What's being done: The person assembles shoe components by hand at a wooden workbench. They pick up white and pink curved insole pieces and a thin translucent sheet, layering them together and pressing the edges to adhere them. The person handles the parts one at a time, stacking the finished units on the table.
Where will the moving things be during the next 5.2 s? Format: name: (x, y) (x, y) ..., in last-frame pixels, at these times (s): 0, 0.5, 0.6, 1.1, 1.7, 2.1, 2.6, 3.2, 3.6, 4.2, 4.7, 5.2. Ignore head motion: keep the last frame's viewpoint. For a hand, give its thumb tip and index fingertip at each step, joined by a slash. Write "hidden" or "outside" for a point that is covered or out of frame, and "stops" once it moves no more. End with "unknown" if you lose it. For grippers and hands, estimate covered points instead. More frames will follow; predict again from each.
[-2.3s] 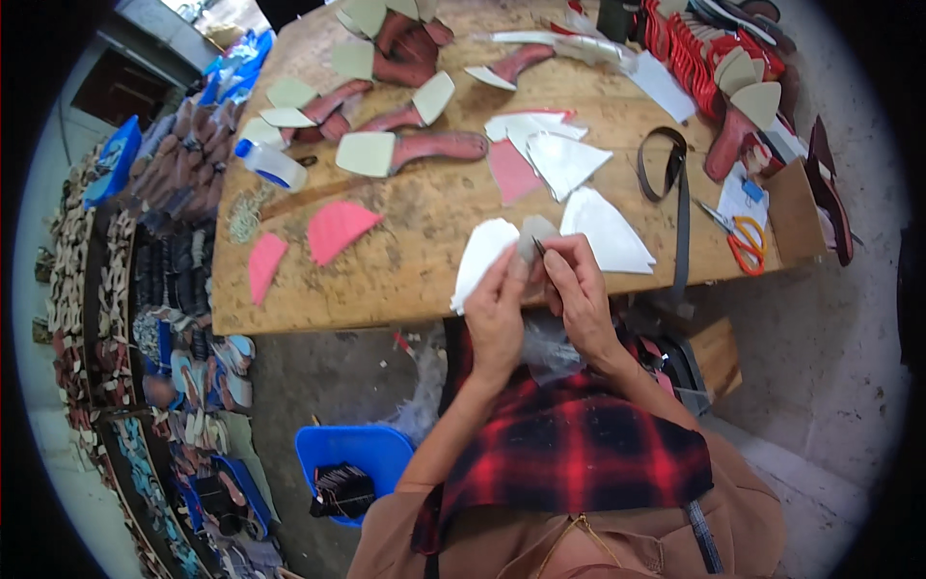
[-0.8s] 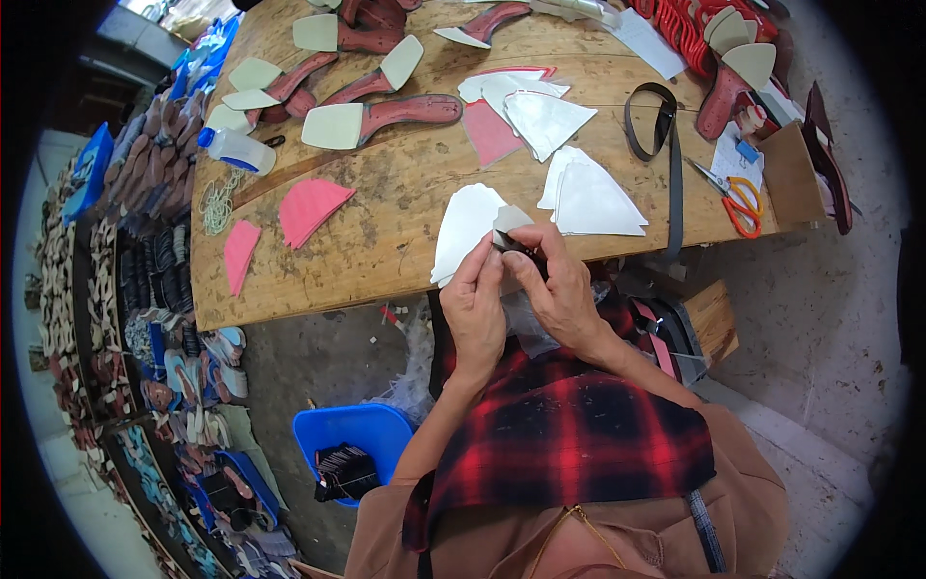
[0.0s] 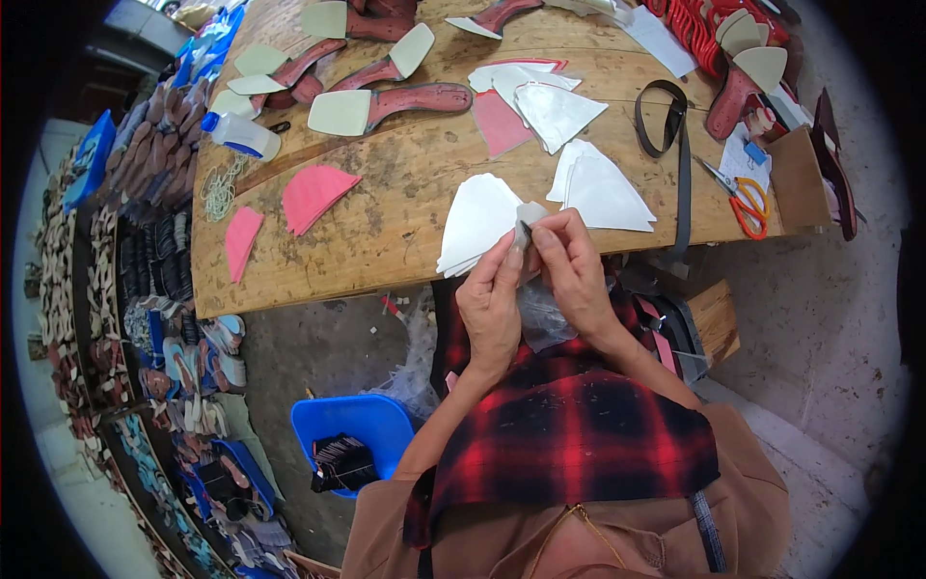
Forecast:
small dark thread snips: (532, 236) (550, 249) (541, 252) (556, 254) (556, 249) (547, 278) (550, 277) (540, 256) (572, 312) (547, 272) (518, 327) (558, 323)
white and red curved shoe piece: (530, 229) (529, 246) (528, 259) (527, 273) (535, 276) (516, 294) (520, 262) (513, 253) (439, 257) (481, 217) (501, 236) (554, 205)
thin translucent film: hidden hidden hidden hidden hidden hidden hidden hidden (530, 294) (505, 279) (495, 316) (531, 297)
left hand: (515, 254)/(512, 231) (518, 260)/(517, 232) (519, 260)/(519, 234) (516, 257)/(522, 240) (520, 258)/(520, 243) (509, 268)/(512, 258) (499, 255)/(504, 249) (492, 258)/(500, 252) (391, 231)/(392, 224) (434, 231)/(442, 218) (472, 232)/(454, 221) (522, 201)/(499, 180)
right hand: (536, 241)/(533, 237) (535, 253)/(535, 234) (533, 255)/(533, 238) (536, 261)/(538, 249) (536, 253)/(534, 254) (524, 276)/(528, 266) (529, 281)/(533, 269) (511, 258)/(515, 275) (550, 306)/(567, 320) (530, 263)/(533, 230) (520, 320)/(507, 311) (561, 324)/(556, 315)

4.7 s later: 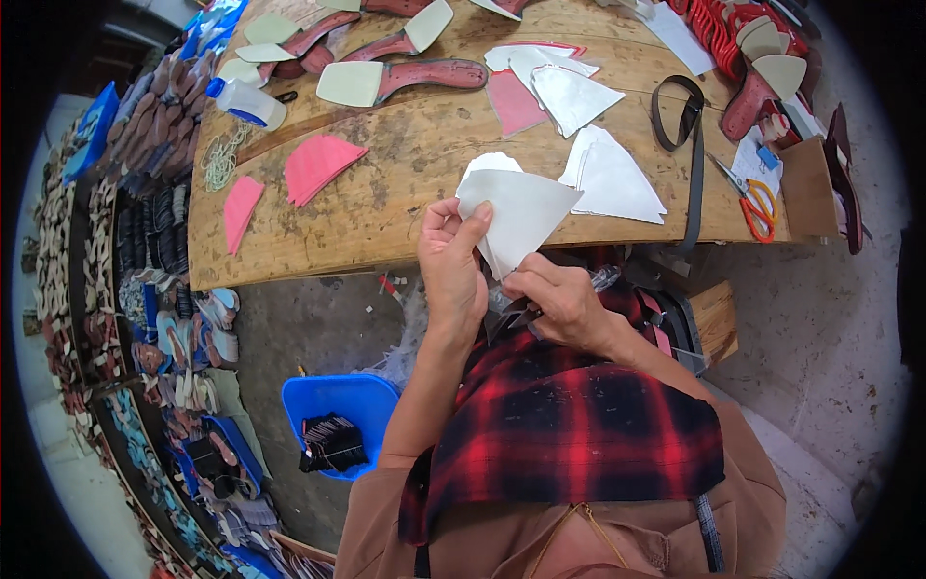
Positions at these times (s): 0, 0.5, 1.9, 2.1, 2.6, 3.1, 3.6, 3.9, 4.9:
small dark thread snips: (524, 310) (565, 309) (581, 91) (594, 82) (628, 195) (559, 218) (569, 226) (586, 233) (586, 247)
white and red curved shoe piece: (514, 213) (566, 187) (624, 167) stops
white and red curved shoe piece: (576, 98) (576, 98) (565, 97) (570, 98) (571, 203) (554, 210) (558, 214) (561, 235) (541, 230)
thin translucent film: (501, 297) (538, 280) (403, 362) hidden hidden hidden hidden hidden hidden
left hand: (482, 208)/(464, 196) (536, 180)/(513, 157) (390, 375)/(382, 354) (488, 328)/(480, 290) (546, 200)/(545, 182) (537, 227)/(533, 206) (543, 228)/(537, 200) (546, 240)/(550, 205) (512, 214)/(511, 213)
right hand: (525, 303)/(514, 292) (567, 310)/(563, 300) (574, 116)/(589, 89) (587, 101)/(599, 78) (607, 190)/(614, 183) (556, 228)/(561, 213) (564, 226)/(560, 219) (569, 230)/(569, 220) (561, 247)/(569, 264)

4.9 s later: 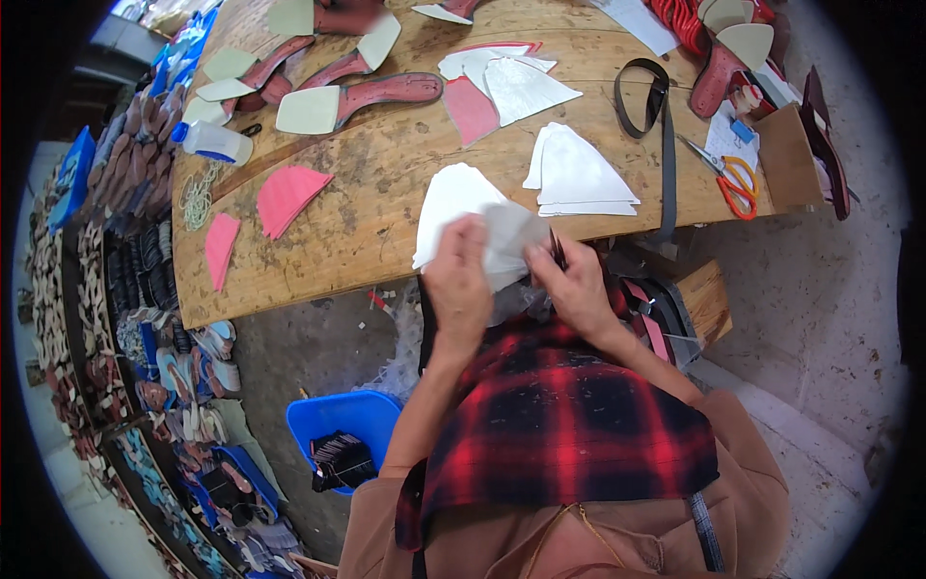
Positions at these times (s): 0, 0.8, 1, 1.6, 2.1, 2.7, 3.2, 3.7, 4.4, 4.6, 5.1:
small dark thread snips: (557, 250) (589, 234) (571, 273) (538, 264) (513, 257) (535, 257) (541, 262) (539, 279) (606, 283) (591, 225) (537, 85)
white and red curved shoe piece: (509, 239) (508, 246) (514, 270) (585, 170) stops
white and red curved shoe piece: hidden (483, 289) (504, 315) (523, 274) (506, 264) (508, 258) (517, 285) (508, 270) (466, 215) (473, 206) (471, 208)
left hand: (476, 227)/(477, 224) (443, 233)/(498, 205) (478, 253)/(519, 217) (496, 272)/(499, 264) (491, 265)/(490, 241) (494, 269)/(486, 240) (503, 276)/(505, 251) (474, 250)/(486, 243) (434, 189)/(422, 173) (452, 188)/(441, 158) (491, 192)/(475, 169)
right hand: (531, 253)/(542, 269) (549, 240)/(549, 244) (557, 255)/(556, 247) (616, 163)/(614, 149) (509, 267)/(513, 248) (512, 259)/(508, 251) (519, 272)/(521, 257) (513, 278)/(516, 265) (601, 283)/(610, 270) (636, 243)/(634, 253) (523, 109)/(547, 81)

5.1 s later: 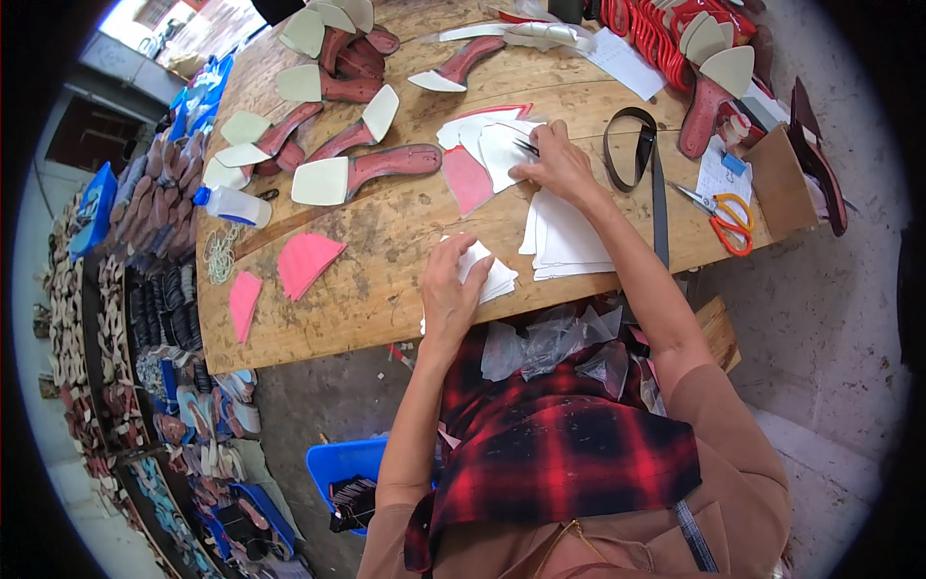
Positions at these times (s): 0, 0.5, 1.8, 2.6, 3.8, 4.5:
small dark thread snips: (528, 148) (536, 206) (520, 324) (533, 339) (609, 214) hidden
white and red curved shoe piece: (508, 152) (493, 217) (502, 325) (496, 333) (571, 236) (561, 246)
white and red curved shoe piece: hidden hidden hidden hidden (486, 357) (506, 323)
left hand: (487, 260)/(472, 239) (474, 232)/(464, 204) (495, 337)/(487, 309) (477, 318)/(489, 309) (451, 330)/(448, 327) (480, 327)/(483, 309)
right hand: (516, 174)/(537, 142) (500, 240)/(507, 204) (509, 332)/(507, 314) (506, 342)/(510, 332) (595, 225)/(599, 211) (533, 320)/(521, 314)

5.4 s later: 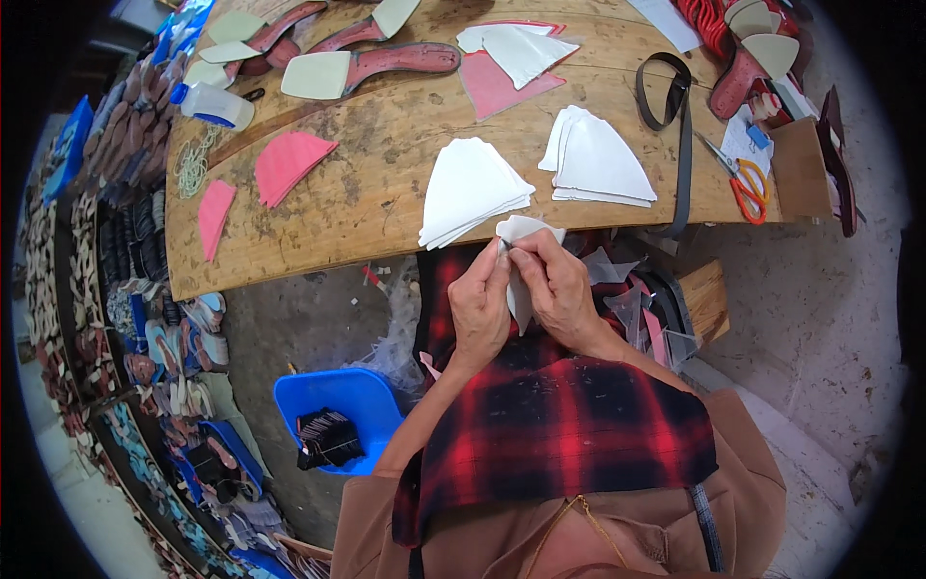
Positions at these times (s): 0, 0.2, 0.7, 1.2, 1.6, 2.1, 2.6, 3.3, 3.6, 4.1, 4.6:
small dark thread snips: hidden hidden (538, 257) (535, 281) (546, 249) (609, 249) (610, 192) (604, 105) (601, 208) (524, 229) (534, 237)
white and red curved shoe piece: (521, 261) (518, 256) (526, 277) (519, 274) (511, 258) (486, 256) (471, 186) stops
white and red curved shoe piece: (527, 54) (527, 54) (527, 54) (527, 54) (527, 54) (527, 54) (527, 54) (529, 121) (529, 230) (517, 234) (521, 251)
left hand: (504, 257)/(503, 232) (501, 254)/(501, 227) (514, 268)/(513, 238) (488, 245)/(507, 239) (489, 248)/(491, 235) (447, 224)/(446, 222) (385, 352)/(380, 348) (478, 223)/(443, 165) (507, 225)/(506, 203) (502, 240)/(501, 215) (513, 255)/(510, 229)
right hand: (516, 259)/(519, 250) (523, 253)/(518, 245) (529, 258)/(527, 244) (523, 284)/(524, 267) (523, 251)/(531, 255) (583, 257)/(593, 213) (531, 102)/(545, 72) (564, 114)/(569, 109) (566, 215)/(572, 210) (519, 239)/(524, 222) (536, 244)/(532, 242)

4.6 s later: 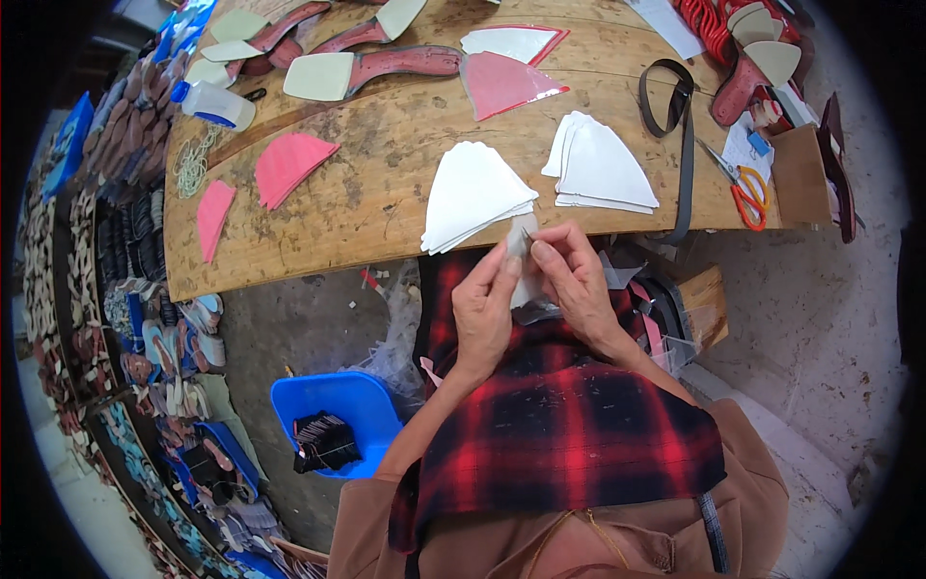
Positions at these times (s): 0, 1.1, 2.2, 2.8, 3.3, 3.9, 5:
small dark thread snips: (535, 243) (554, 272) (557, 284) (549, 285) (549, 263) (549, 235) (537, 245)
white and red curved shoe piece: (522, 258) (525, 296) (523, 277) (525, 250) (533, 252) (520, 218) (505, 216)
left hand: (515, 261)/(511, 235) (516, 276)/(525, 262) (505, 257)/(518, 247) (496, 231)/(504, 223) (502, 240)/(527, 227) (473, 211)/(510, 193) (454, 222)/(490, 200)
right hand: (537, 250)/(533, 248) (532, 279)/(535, 266) (531, 279)/(542, 273) (520, 282)/(537, 269) (518, 258)/(523, 270) (523, 239)/(525, 258) (504, 262)/(509, 260)

